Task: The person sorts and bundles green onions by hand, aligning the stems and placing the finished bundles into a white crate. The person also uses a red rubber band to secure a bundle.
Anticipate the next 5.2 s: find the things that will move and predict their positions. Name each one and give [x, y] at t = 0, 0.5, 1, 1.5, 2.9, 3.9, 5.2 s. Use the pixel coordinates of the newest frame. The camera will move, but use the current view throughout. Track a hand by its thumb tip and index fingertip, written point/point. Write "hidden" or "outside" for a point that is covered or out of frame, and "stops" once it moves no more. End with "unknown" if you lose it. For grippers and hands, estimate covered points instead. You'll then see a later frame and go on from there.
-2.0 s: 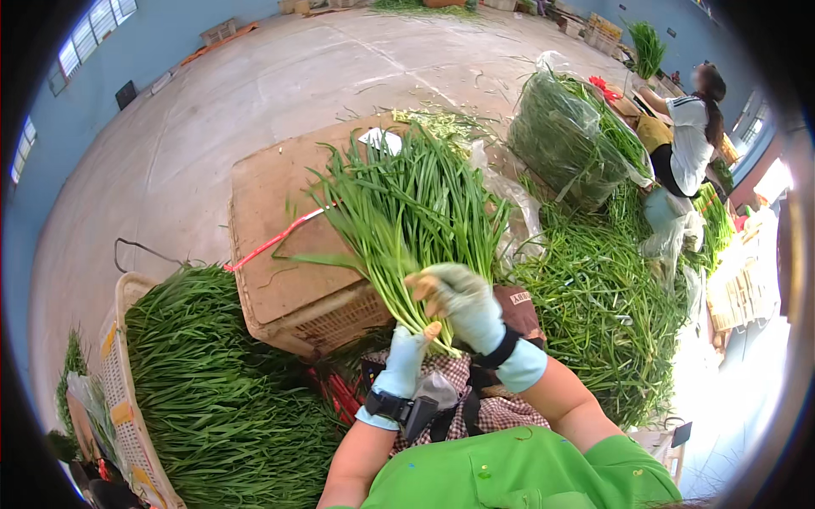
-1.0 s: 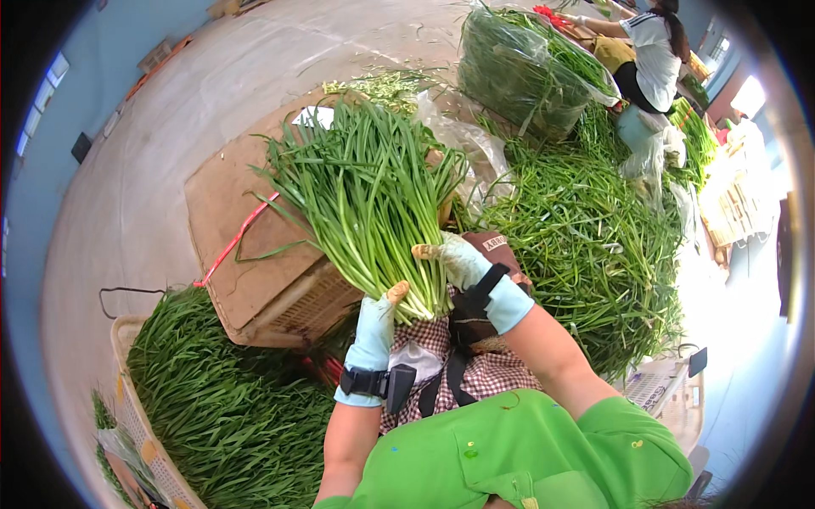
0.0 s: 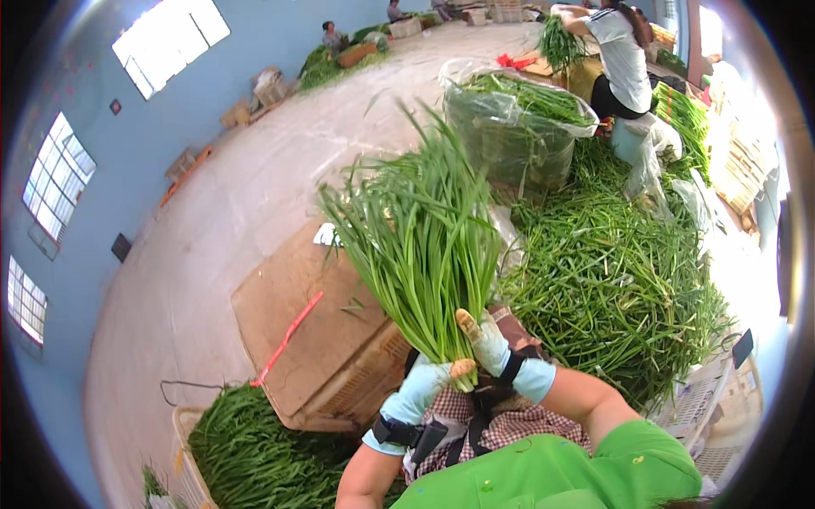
large bunch of green onions: [420, 248] [551, 254] [522, 261] [493, 315] [468, 329] [467, 325] [498, 267]
left hand: [470, 363]/[470, 354] [527, 363]/[526, 334] [514, 358]/[508, 337] [461, 407]/[461, 391] [437, 419]/[432, 399] [445, 410]/[445, 398] [418, 322]/[426, 294]
right hand: [458, 318]/[453, 308] [534, 328]/[499, 315] [524, 313]/[505, 306] [588, 271]/[602, 263] [565, 290]/[568, 291] [548, 320]/[538, 298] [611, 241]/[616, 218]

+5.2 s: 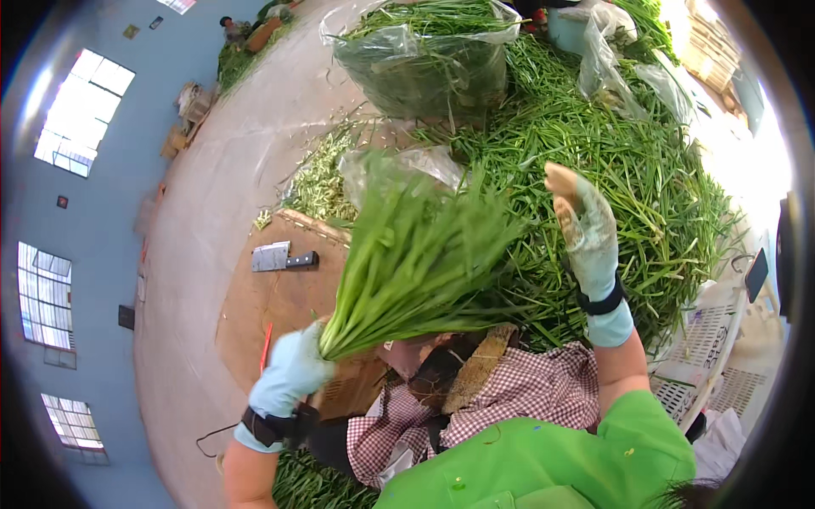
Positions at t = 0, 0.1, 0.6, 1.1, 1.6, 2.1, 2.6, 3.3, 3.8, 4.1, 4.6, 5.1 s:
large bunch of green onions: [414, 261] [413, 268] [299, 272] [304, 258] [307, 275] [303, 258] [304, 264] [293, 234] [266, 209] [238, 139] [335, 231] [328, 312]
left hand: [336, 357]/[337, 322] [290, 328]/[302, 296] [160, 310]/[164, 280] [162, 302]/[154, 293] [177, 308]/[174, 304] [166, 289]/[173, 256] [156, 324]/[151, 309] [130, 293]/[123, 267] [144, 277]/[138, 234] [175, 294]/[174, 257] [305, 372]/[312, 346] [373, 407]/[393, 398]
right hand: [550, 204]/[551, 169] [522, 193]/[520, 143] [482, 295]/[474, 284] [472, 140]/[462, 108] [495, 119]/[495, 122] [330, 228]/[321, 176] [563, 146]/[557, 121] [483, 285]/[479, 267] [271, 188]/[272, 141] [448, 217]/[450, 186] [365, 206]/[345, 211] [451, 52]/[457, 43]

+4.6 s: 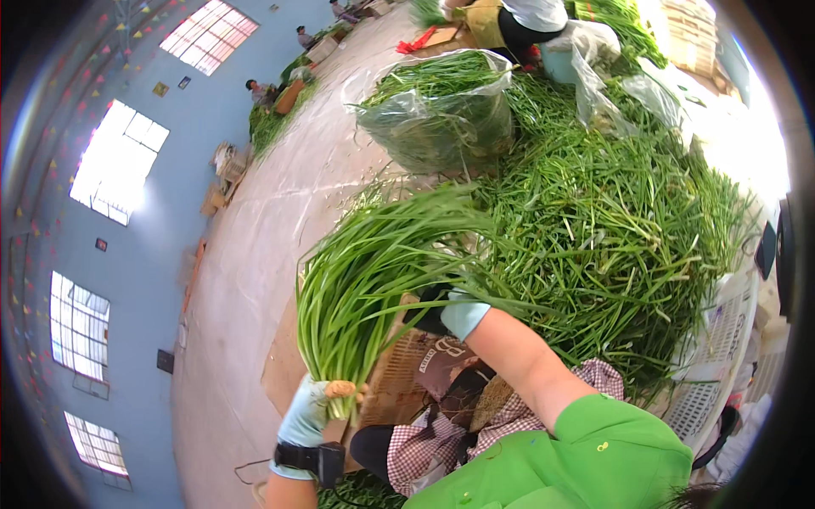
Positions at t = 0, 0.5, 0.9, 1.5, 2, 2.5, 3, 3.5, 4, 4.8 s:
large bunch of green onions: [369, 274] [367, 345] [371, 358] [380, 369] [460, 322] [425, 388] [433, 404] [431, 407] [427, 414] [428, 414]
left hand: [346, 385]/[352, 367] [406, 426]/[425, 418] [409, 430]/[424, 419] [380, 474]/[397, 453] [367, 416]/[364, 387] [353, 451]/[354, 431] [356, 461]/[355, 442] [358, 463]/[356, 443] [356, 459]/[355, 440] [352, 458]/[351, 438]
right hand: [394, 255]/[378, 261] [452, 114]/[456, 104] [442, 387]/[419, 373] [551, 243]/[545, 216] [608, 200]/[609, 181] [418, 436]/[380, 412] [464, 319]/[470, 315] [440, 335]/[429, 335] [418, 400]/[403, 385] [438, 367]/[407, 349]

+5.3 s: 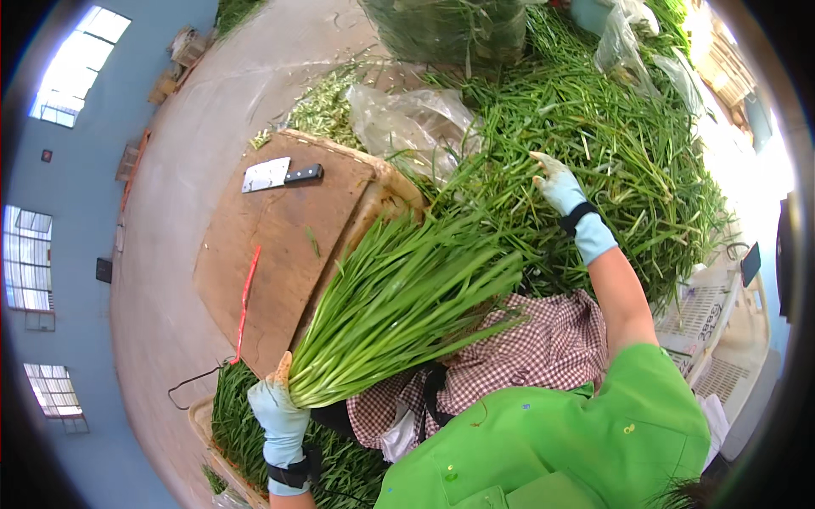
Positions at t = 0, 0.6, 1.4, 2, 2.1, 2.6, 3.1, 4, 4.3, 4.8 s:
large bunch of green onions: [395, 299] [153, 134] [272, 274] [276, 276] [282, 271] [258, 294] [265, 285] [277, 276] [273, 273] [259, 285]
left hand: [302, 380]/[283, 353] [75, 325]/[58, 286] [305, 336]/[299, 332] [340, 302]/[348, 290] [349, 302]/[354, 288] [335, 307]/[344, 289] [332, 298]/[346, 284] [346, 298]/[348, 289] [348, 299]/[350, 287] [309, 325]/[292, 311]
right hand: [536, 176]/[533, 158] [403, 269]/[393, 265] [342, 276]/[339, 275] [356, 261]/[342, 242] [371, 247]/[361, 227] [320, 287]/[332, 273] [332, 274]/[339, 272] [326, 282]/[329, 279] [365, 278]/[383, 260] [344, 281]/[365, 261]

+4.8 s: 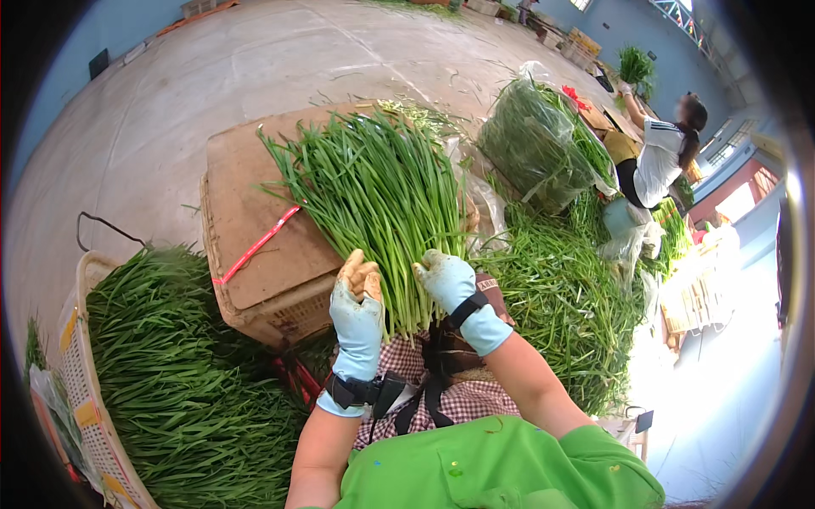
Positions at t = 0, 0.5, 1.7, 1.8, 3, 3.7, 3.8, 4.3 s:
small handful of green onions: hidden hidden [359, 232] [354, 230] [316, 233] [335, 231] [345, 231] [358, 244]
left hand: [374, 276]/[357, 253] [428, 242]/[420, 256] [379, 241]/[387, 240] [371, 239]/[379, 237] [329, 254]/[335, 251] [351, 254]/[360, 250] [362, 251]/[372, 250] [405, 256]/[411, 274]
right hand: [409, 265]/[429, 263] [440, 254]/[436, 258] [449, 271]/[440, 278] [464, 269]/[450, 276] [396, 217]/[404, 213] [551, 296]/[554, 304] [468, 272]/[475, 287] [453, 240]/[445, 247]

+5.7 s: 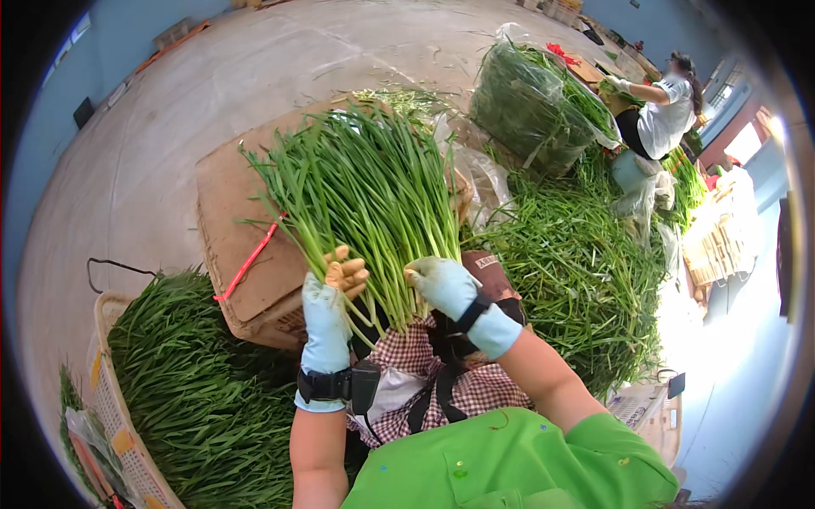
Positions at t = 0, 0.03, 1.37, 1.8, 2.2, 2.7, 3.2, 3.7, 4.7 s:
small handful of green onions: [316, 252] [321, 252] [351, 257] [341, 260] [331, 261] hidden hidden hidden hidden
single green onion stalk: hidden hidden hidden hidden hidden hidden [374, 249] [375, 245] [436, 242]
left hand: [332, 261]/[341, 252] [339, 263]/[349, 254] [380, 261]/[389, 257] [358, 261]/[375, 259] [350, 268]/[357, 268] [390, 288]/[333, 262] [401, 268]/[403, 264] [399, 259]/[408, 263] [418, 231]/[431, 228]
right hand: [409, 271]/[411, 269] [407, 271]/[412, 269] [458, 275]/[448, 265] [509, 258]/[494, 261] [504, 285]/[497, 288] [413, 294]/[423, 298] [437, 283]/[425, 303] [448, 271]/[442, 264] [512, 329]/[504, 324]

